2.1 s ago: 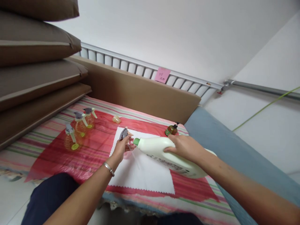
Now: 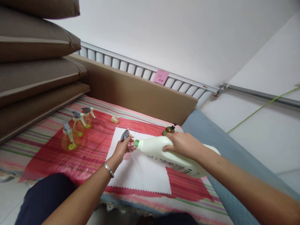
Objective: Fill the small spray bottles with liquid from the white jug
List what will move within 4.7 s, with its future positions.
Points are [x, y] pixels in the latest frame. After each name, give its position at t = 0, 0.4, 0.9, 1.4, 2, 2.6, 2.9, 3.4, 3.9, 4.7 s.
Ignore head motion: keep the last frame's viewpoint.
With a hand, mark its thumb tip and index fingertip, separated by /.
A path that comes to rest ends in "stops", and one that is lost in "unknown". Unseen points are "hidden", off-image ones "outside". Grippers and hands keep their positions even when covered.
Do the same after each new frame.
white detergent jug with green spout: [172, 154] [169, 157] [162, 142] [146, 122] [144, 119] stops
clear pink bottle: [128, 151] [127, 150] [124, 149] [124, 149] [124, 149] [124, 149] [124, 149] [125, 147] [134, 159] [134, 160]
grey spray head with pink trigger: [125, 135] [123, 135] [119, 134] [119, 133] [118, 130] [153, 157] [162, 128] [143, 126] [142, 144] [139, 148]
left hand: [132, 137]/[133, 138] [130, 136]/[131, 137] [125, 134]/[127, 136] [124, 132]/[127, 136] [122, 131]/[125, 132] [153, 178]/[145, 153] [126, 161]/[119, 145] [127, 152]/[123, 138] [135, 164]/[134, 149] [135, 167]/[134, 150]
right hand: [164, 148]/[169, 143] [164, 150]/[168, 146] [169, 133]/[170, 135] [148, 121]/[151, 123] [155, 131]/[156, 129] [148, 164]/[148, 156] [152, 133]/[155, 127] [137, 131]/[139, 125] [138, 150]/[138, 145] [137, 153]/[137, 150]

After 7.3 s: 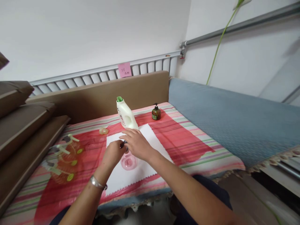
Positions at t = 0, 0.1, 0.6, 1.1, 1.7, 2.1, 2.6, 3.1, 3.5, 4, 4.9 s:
left hand: [125, 147]/[126, 148] [125, 147]/[125, 148] [128, 151]/[126, 147] [130, 152]/[125, 146] [128, 152]/[128, 147] [127, 152]/[128, 148] [129, 154]/[127, 146] [127, 153]/[126, 146] [126, 153]/[126, 148] stops
right hand: [126, 145]/[120, 140] [125, 145]/[121, 144] [127, 144]/[123, 144] [127, 146]/[125, 146] [127, 146]/[124, 147] stops

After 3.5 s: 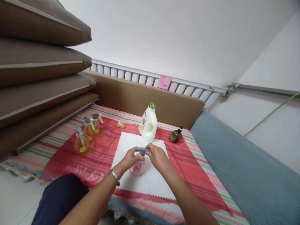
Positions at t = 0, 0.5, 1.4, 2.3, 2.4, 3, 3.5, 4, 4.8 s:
clear pink bottle: [137, 166] [137, 167] [137, 167] [140, 163] [147, 160] [170, 151] [183, 146] [178, 146] [178, 146]
grey spray head with pink trigger: [143, 151] [142, 151] [144, 150] [148, 149] [160, 146] [181, 142] [194, 139] [186, 139] [186, 139]
white cloth with zigzag edge: [142, 164] [142, 164] [142, 164] [142, 164] [142, 164] [142, 164] [142, 164] [142, 164] [148, 161]
left hand: [145, 158]/[145, 152] [146, 160]/[146, 154] [144, 160]/[145, 150] [135, 161]/[134, 153] [132, 166]/[132, 159] [130, 176]/[132, 167] [130, 177]/[132, 168] [117, 165]/[117, 157] [142, 155]/[148, 149]
right hand: [147, 152]/[145, 152] [147, 152]/[145, 152] [147, 152]/[145, 151] [151, 151]/[151, 150] [162, 147]/[161, 147] unknown

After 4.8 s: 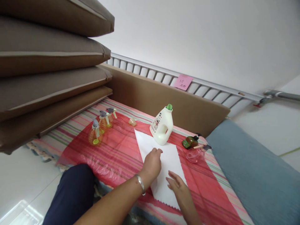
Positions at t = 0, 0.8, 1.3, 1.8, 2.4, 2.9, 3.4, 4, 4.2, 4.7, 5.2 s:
clear yellow bottle: [95, 137] [95, 137] [95, 137] [95, 137] [95, 137] [95, 137] [105, 134] [140, 149] [139, 151] [141, 158] [138, 151]
grey spray head with pale green trigger: [96, 125] [96, 125] [96, 125] [96, 125] [96, 125] [96, 125] [113, 119] [150, 136] [141, 136] [135, 140] [139, 135]
white cloth with zigzag edge: [159, 164] [153, 166] [142, 158] stops
left hand: [156, 158]/[162, 152] [122, 175]/[125, 173] [138, 163]/[141, 164] [136, 157]/[140, 158] [133, 151]/[138, 149] unknown
right hand: [169, 178]/[168, 172] [145, 163]/[146, 156] [134, 156]/[138, 148] [130, 154]/[132, 145] [129, 151]/[128, 146] [95, 119]/[100, 116] [112, 119]/[113, 122] [150, 135]/[150, 138] [142, 137]/[141, 140] [144, 141]/[137, 142] [139, 139]/[141, 141]

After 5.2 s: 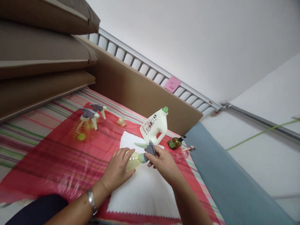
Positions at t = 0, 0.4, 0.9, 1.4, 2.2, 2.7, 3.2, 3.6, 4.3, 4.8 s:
white detergent jug with green spout: [155, 127] [155, 127] [155, 127] [155, 128] [184, 162] [198, 198] [196, 193] [196, 190] [197, 186] [198, 186]
clear yellow bottle: [133, 161] [120, 145] [127, 159] [136, 164] [134, 157] [134, 159] [136, 160] [136, 161] stops
grey spray head with pale green trigger: [149, 151] [182, 139] [116, 143] stops
left hand: [133, 168]/[135, 151] [127, 150]/[118, 135] [132, 165]/[127, 144] [138, 172]/[136, 152] [137, 165]/[135, 148] [138, 168]/[136, 151] [138, 170]/[138, 152] [139, 170]/[138, 153] stops
right hand: [145, 153]/[146, 156] [181, 140]/[179, 138] [133, 142]/[132, 141] [160, 134]/[160, 133] [194, 153]/[198, 159] [197, 184]/[197, 180] [195, 182]/[198, 179] [195, 181]/[201, 178] [197, 180]/[203, 176] [197, 180]/[204, 175]

